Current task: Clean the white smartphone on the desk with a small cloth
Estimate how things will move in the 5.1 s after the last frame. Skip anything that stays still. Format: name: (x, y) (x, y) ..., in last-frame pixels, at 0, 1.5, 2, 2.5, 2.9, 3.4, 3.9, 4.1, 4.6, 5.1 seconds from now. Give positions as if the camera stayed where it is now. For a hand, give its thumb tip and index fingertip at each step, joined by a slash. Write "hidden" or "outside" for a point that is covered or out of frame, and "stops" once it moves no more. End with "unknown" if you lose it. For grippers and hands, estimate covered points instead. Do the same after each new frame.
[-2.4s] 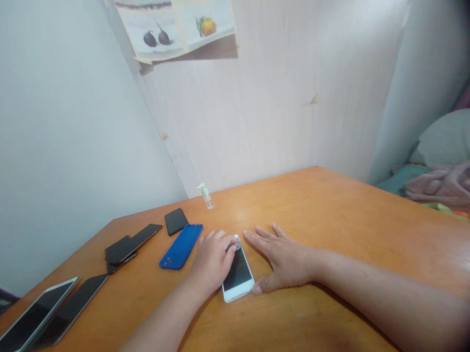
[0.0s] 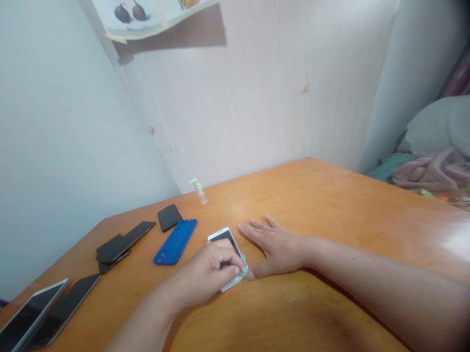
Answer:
small white cloth: (243, 270) (226, 258) (225, 259) (219, 252) (228, 261) (226, 250) (217, 238) (219, 237) (229, 240) (223, 234)
left hand: (239, 268)/(246, 274) (222, 257)/(227, 262) (220, 257)/(223, 263) (217, 252)/(221, 250) (224, 261)/(228, 264) (223, 251)/(227, 253) (216, 241)/(220, 243) (217, 238)/(221, 241) (225, 240)/(231, 240) (222, 236)/(228, 235)

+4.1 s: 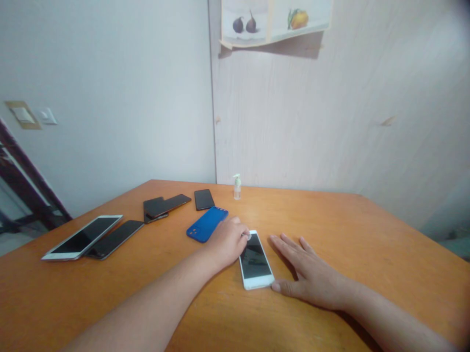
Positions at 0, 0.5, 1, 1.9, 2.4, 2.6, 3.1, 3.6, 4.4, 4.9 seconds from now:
small white cloth: (248, 236) (257, 242) (252, 234) (253, 249) (255, 273) (272, 278) (266, 271) (258, 273) (254, 260) (259, 264)
left hand: (246, 236)/(248, 240) (254, 241)/(258, 243) (252, 236)/(256, 237) (253, 249)/(257, 252) (250, 271)/(258, 277) (267, 274)/(274, 280) (258, 269)/(267, 274) (252, 274)/(260, 277) (251, 260)/(255, 262) (253, 263)/(259, 266)

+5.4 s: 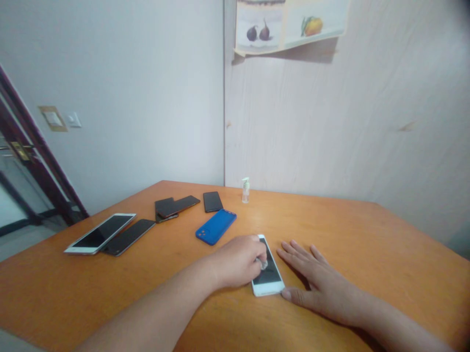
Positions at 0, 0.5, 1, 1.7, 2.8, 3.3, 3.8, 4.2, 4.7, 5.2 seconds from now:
small white cloth: (263, 264) (262, 256) (265, 253) (253, 237) (278, 277) (272, 274) (259, 280) (258, 281) (258, 267) (252, 248)
left hand: (258, 262)/(262, 266) (259, 256)/(262, 257) (262, 253)/(265, 256) (255, 239)/(257, 242) (275, 273)/(278, 279) (268, 273)/(273, 282) (256, 278)/(262, 285) (255, 279)/(259, 286) (255, 266)/(259, 272) (253, 251)/(253, 254)

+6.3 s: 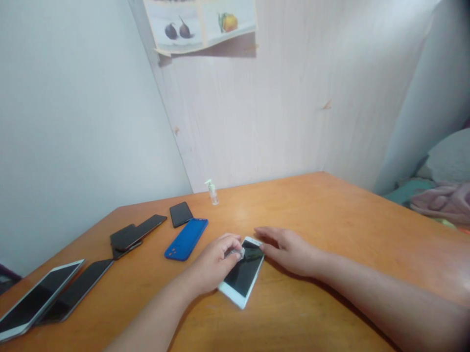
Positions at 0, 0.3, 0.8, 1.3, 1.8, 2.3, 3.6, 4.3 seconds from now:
small white cloth: (239, 252) (239, 253) (236, 251) (236, 257) (231, 254) (233, 258) (241, 258) (252, 268)
left hand: (239, 255)/(241, 259) (240, 256)/(241, 260) (237, 254)/(240, 256) (237, 258)/(240, 260) (233, 255)/(234, 262) (236, 259)/(235, 270) (242, 259)/(244, 264) (251, 269)/(254, 272)
right hand: (261, 247)/(252, 234) (266, 261)/(255, 226) (270, 281)/(254, 237) (273, 289)/(257, 250) (271, 288)/(256, 251) unknown

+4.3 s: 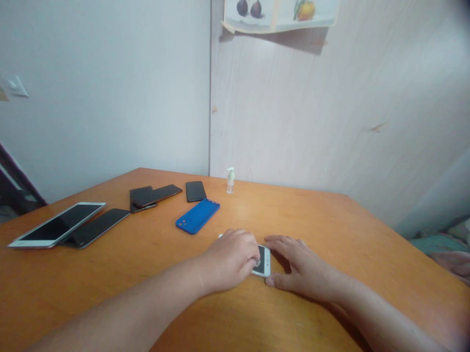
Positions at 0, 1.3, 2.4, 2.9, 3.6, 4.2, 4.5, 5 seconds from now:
small white cloth: (256, 262) (258, 256) (262, 255) (263, 273) (234, 252) (228, 246) (221, 237) (221, 255)
left hand: (255, 263)/(257, 266) (252, 260)/(254, 269) (258, 259)/(262, 265) (258, 268)/(266, 277) (235, 253)/(235, 257) (227, 247)/(230, 251) (218, 240)/(222, 244) (215, 255)/(221, 259)

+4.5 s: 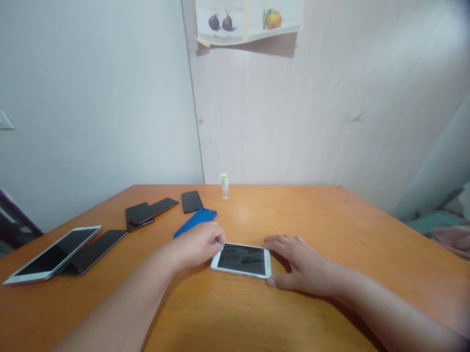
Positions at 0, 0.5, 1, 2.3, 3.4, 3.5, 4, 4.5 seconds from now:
small white cloth: (220, 245) (221, 263) (225, 265) (243, 255) (245, 251) (254, 260) (258, 262) (253, 251)
left hand: (217, 248)/(222, 252) (216, 265)/(222, 267) (219, 266)/(225, 269) (242, 254)/(244, 258) (246, 250)/(248, 257) (250, 258)/(253, 266) (254, 260)/(257, 269) (254, 256)/(259, 263)

